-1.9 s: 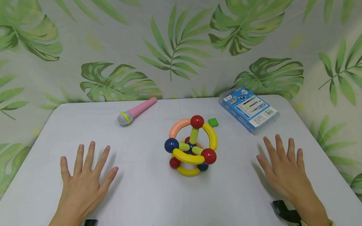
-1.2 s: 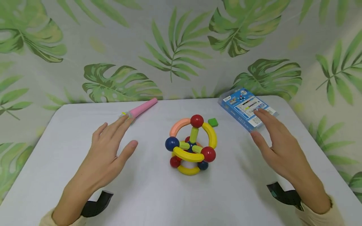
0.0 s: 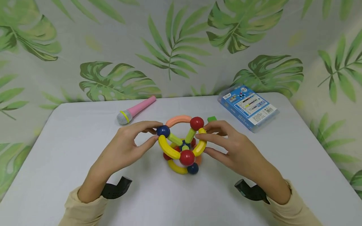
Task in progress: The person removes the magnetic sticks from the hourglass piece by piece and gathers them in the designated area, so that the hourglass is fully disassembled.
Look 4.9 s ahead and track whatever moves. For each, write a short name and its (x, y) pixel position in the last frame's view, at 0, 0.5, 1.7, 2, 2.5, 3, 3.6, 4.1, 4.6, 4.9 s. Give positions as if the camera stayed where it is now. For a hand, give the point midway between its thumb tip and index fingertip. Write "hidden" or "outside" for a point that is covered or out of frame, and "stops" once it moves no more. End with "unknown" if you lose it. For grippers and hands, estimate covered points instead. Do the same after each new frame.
yellow curved magnetic stick: (202, 143) (200, 145) (200, 144) (201, 144) (202, 143) (203, 141) (203, 142) (206, 139) (208, 133) (209, 132)
peach curved magnetic stick: (178, 119) (179, 119) (179, 119) (179, 119) (179, 118) (179, 118) (179, 119) (177, 121) (172, 123) (171, 123)
red magnetic ball: (187, 158) (183, 157) (183, 155) (184, 155) (183, 155) (182, 154) (182, 155) (185, 161) (182, 161) (181, 161)
yellow curved magnetic stick: (167, 149) (166, 146) (172, 150) (172, 150) (171, 150) (171, 150) (166, 145) (165, 150) (161, 153) (161, 153)
left hand: (163, 133) (169, 142) (185, 157) (185, 157) (183, 157) (183, 157) (165, 126) (165, 135) (161, 137) (160, 138)
right hand: (204, 145) (204, 144) (198, 149) (199, 149) (203, 146) (205, 145) (205, 148) (209, 145) (213, 136) (214, 134)

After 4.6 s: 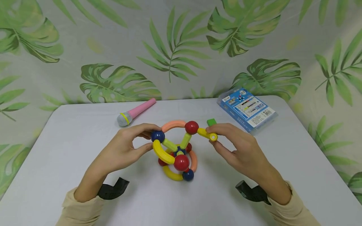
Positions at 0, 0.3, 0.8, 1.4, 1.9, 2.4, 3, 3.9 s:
red magnetic ball: (192, 127) (191, 128) (188, 129) (186, 130) (188, 130) (186, 133) stops
peach curved magnetic stick: (173, 124) (171, 125) (164, 130) stops
left hand: (162, 139) (160, 139) (158, 136) (156, 132) stops
right hand: (212, 138) (214, 135) (211, 136) (206, 136) (203, 137) (202, 139) (205, 136) (208, 132)

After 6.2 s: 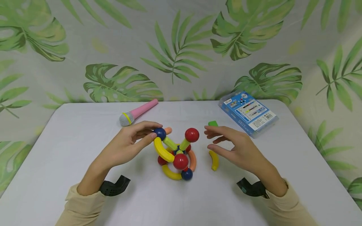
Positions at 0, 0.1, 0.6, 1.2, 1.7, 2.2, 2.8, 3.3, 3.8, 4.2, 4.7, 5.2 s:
red magnetic ball: (192, 135) (192, 135) (193, 135) (199, 134) (214, 126) (214, 129) (216, 129) (215, 130) (217, 132) (215, 130) (214, 131) (212, 130)
right hand: (209, 140) (205, 137) (194, 139) (200, 137) (214, 127) (217, 130) (218, 129) (220, 128) (220, 130) (217, 131) (220, 129) (216, 128)

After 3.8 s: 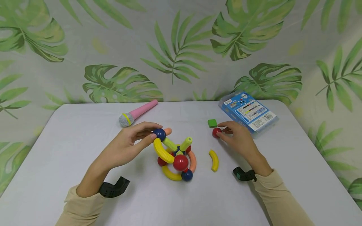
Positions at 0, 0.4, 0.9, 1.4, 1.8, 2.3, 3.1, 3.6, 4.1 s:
magnetic stick hourglass structure: (178, 151) (179, 152) (179, 152) (179, 151) (179, 152) (183, 156) stops
peach curved magnetic stick: (167, 131) (167, 131) (167, 131) (167, 131) (167, 131) (177, 137) (180, 140) (184, 139) (208, 126)
red magnetic ball: (180, 163) (180, 163) (180, 163) (180, 163) (180, 163) (180, 174) stops
yellow curved magnetic stick: (162, 153) (162, 153) (162, 153) (162, 153) (162, 153) (163, 161) stops
left hand: (161, 133) (162, 134) (162, 133) (162, 133) (162, 133) (166, 136) stops
right hand: (220, 130) (218, 132) (220, 129) (216, 129) (199, 138) (191, 141) (189, 141) (191, 140) (211, 131)

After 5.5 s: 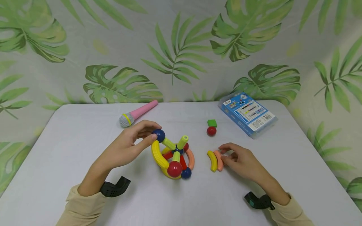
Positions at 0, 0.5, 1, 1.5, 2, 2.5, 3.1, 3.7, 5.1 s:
red magnetic ball: (175, 169) (175, 169) (175, 169) (179, 166) (183, 161) (186, 158) (191, 153) (196, 152) (223, 129)
yellow curved magnetic stick: (158, 156) (158, 156) (158, 156) (161, 155) (164, 153) (166, 151) (170, 150) stops
right hand: (223, 153) (216, 149) (176, 172) (177, 167) (182, 163) (185, 160) (188, 155) (191, 154) (225, 129)

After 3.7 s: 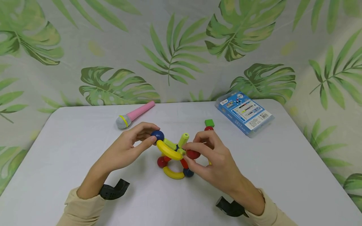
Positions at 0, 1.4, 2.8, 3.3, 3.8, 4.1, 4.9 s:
red magnetic ball: (193, 153) (220, 129) stops
right hand: (188, 154) (223, 128) (223, 130) (223, 129) (223, 130) (222, 129) (202, 137)

